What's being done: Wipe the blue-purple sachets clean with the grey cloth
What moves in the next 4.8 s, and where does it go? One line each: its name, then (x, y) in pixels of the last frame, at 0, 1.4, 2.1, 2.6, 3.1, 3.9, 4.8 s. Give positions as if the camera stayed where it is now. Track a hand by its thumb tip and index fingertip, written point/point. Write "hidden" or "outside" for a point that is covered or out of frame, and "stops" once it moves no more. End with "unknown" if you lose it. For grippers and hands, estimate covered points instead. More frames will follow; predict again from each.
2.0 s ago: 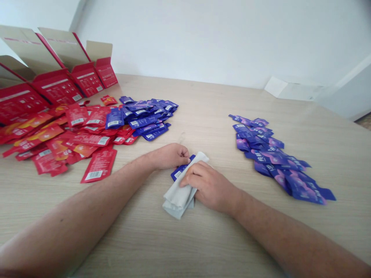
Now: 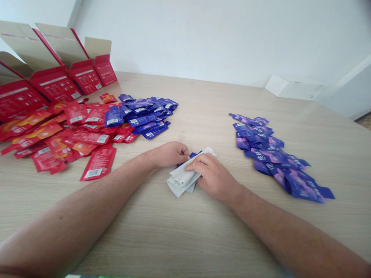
folded grey cloth: (189, 174) (190, 171) (191, 171) (191, 171) (189, 173) (190, 171) (181, 183)
right hand: (196, 178)/(184, 175) (200, 175)/(187, 173) (202, 174)/(189, 171) (203, 174)/(190, 170) (201, 175)/(188, 172) (199, 176)/(186, 171) (192, 182)/(178, 179)

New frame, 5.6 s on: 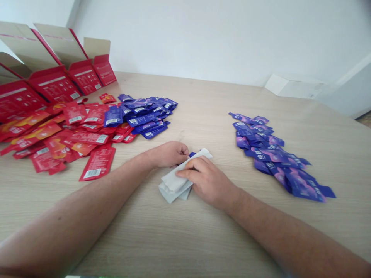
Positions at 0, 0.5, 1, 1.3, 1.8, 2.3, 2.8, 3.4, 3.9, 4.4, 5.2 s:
folded grey cloth: (182, 177) (182, 181) (190, 169) (192, 167) (195, 165) (189, 172) (187, 173) (188, 181) (197, 162) (181, 182) (194, 167)
blue-purple sachet: (187, 161) (183, 163) (182, 165) (181, 167) (182, 172) (181, 166) (187, 161) (182, 168) (183, 171) (184, 164) (182, 169)
right hand: (189, 180)/(176, 176) (188, 182)/(176, 179) (200, 171)/(188, 169) (204, 169)/(192, 166) (207, 169)/(194, 166) (199, 174)/(187, 172) (192, 177)/(178, 172) (199, 179)/(186, 179) (207, 168)/(194, 165) (192, 179)/(180, 177) (206, 168)/(193, 167)

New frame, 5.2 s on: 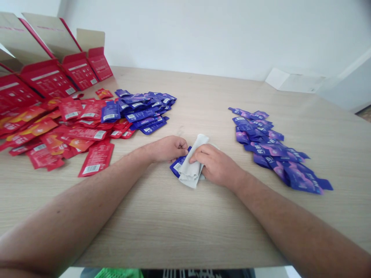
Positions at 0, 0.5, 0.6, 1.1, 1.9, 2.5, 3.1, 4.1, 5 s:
folded grey cloth: (193, 161) (193, 156) (184, 170) (197, 155) (199, 155) (202, 158) (209, 158) (205, 154) (214, 139)
blue-purple sachet: (180, 164) (182, 163) (181, 157) (172, 138) (129, 108) hidden hidden hidden hidden
blue-purple sachet: hidden hidden hidden hidden hidden hidden (252, 123) (239, 118) (190, 155)
left hand: (188, 153)/(186, 156) (188, 153)/(186, 155) (188, 152)/(185, 155) (172, 130)/(168, 134) (143, 114)/(140, 115) (234, 130)/(230, 130) (245, 124)/(257, 121) (233, 115)/(230, 116) (188, 151)/(182, 155)
right hand: (205, 163)/(192, 161) (202, 162)/(191, 159) (195, 170)/(184, 168) (210, 153)/(200, 148) (211, 155)/(201, 150) (210, 156)/(203, 152) (215, 151)/(209, 146) (211, 154)/(204, 150) (223, 138)/(216, 134)

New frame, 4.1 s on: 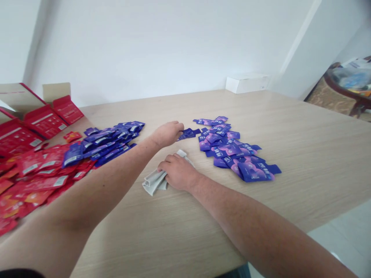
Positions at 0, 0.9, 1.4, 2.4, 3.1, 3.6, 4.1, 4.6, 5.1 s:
folded grey cloth: (161, 175) (170, 158) (144, 183) (145, 187) (137, 201) (143, 190) (136, 206) (137, 206) (143, 193)
blue-purple sachet: (188, 134) (145, 180) (144, 191) (143, 186) (142, 182) (143, 180) (139, 188) (138, 188) (141, 182)
left hand: (182, 133)/(181, 133) (142, 177)/(137, 183) (143, 185)/(140, 188) (144, 183)/(141, 188) stops
right hand: (166, 174)/(160, 171) (177, 155)/(171, 152) (156, 178)/(144, 177) (153, 188)/(140, 190) (147, 198)/(134, 200) (151, 192)/(138, 194) (148, 199)/(135, 202) (147, 200)/(136, 202) (151, 195)/(139, 195)

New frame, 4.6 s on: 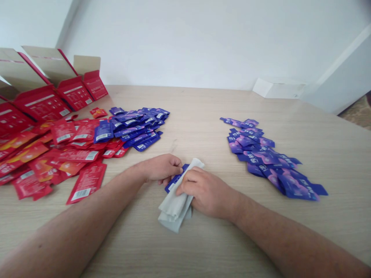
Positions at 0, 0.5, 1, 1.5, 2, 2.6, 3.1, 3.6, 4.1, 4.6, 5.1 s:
folded grey cloth: (179, 197) (184, 184) (180, 195) (180, 197) (183, 186) (180, 197) (182, 187) (181, 191) (179, 196) (182, 188) (183, 184)
blue-purple sachet: (177, 178) (180, 173) (177, 178) (177, 178) (181, 172) (177, 178) (180, 173) (178, 175) (177, 178) (178, 175) (180, 173)
right hand: (189, 194)/(178, 193) (192, 189)/(180, 186) (190, 194)/(179, 192) (190, 194)/(179, 192) (192, 189)/(180, 186) (191, 194)/(179, 192) (192, 190)/(180, 186) (191, 191)/(180, 189) (191, 193)/(179, 191) (193, 189)/(182, 187) (192, 186)/(181, 184)

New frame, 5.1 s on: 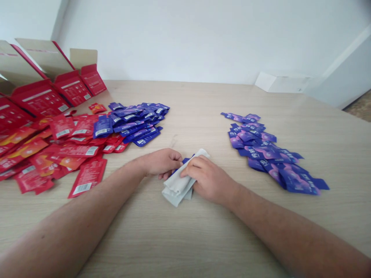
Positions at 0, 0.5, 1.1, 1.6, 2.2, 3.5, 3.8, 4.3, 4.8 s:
folded grey cloth: (183, 178) (184, 176) (179, 185) (189, 169) (190, 168) (180, 184) (186, 177) (187, 194) (184, 179)
blue-purple sachet: (180, 168) (182, 166) (181, 167) (179, 178) (179, 178) (182, 167) (183, 166) (180, 174) (180, 169)
right hand: (193, 180)/(181, 178) (190, 180)/(179, 177) (186, 184)/(175, 182) (198, 173)/(185, 171) (200, 171)/(187, 168) (189, 185)/(177, 183) (193, 181)/(182, 179) (193, 193)/(185, 192) (194, 179)/(182, 177)

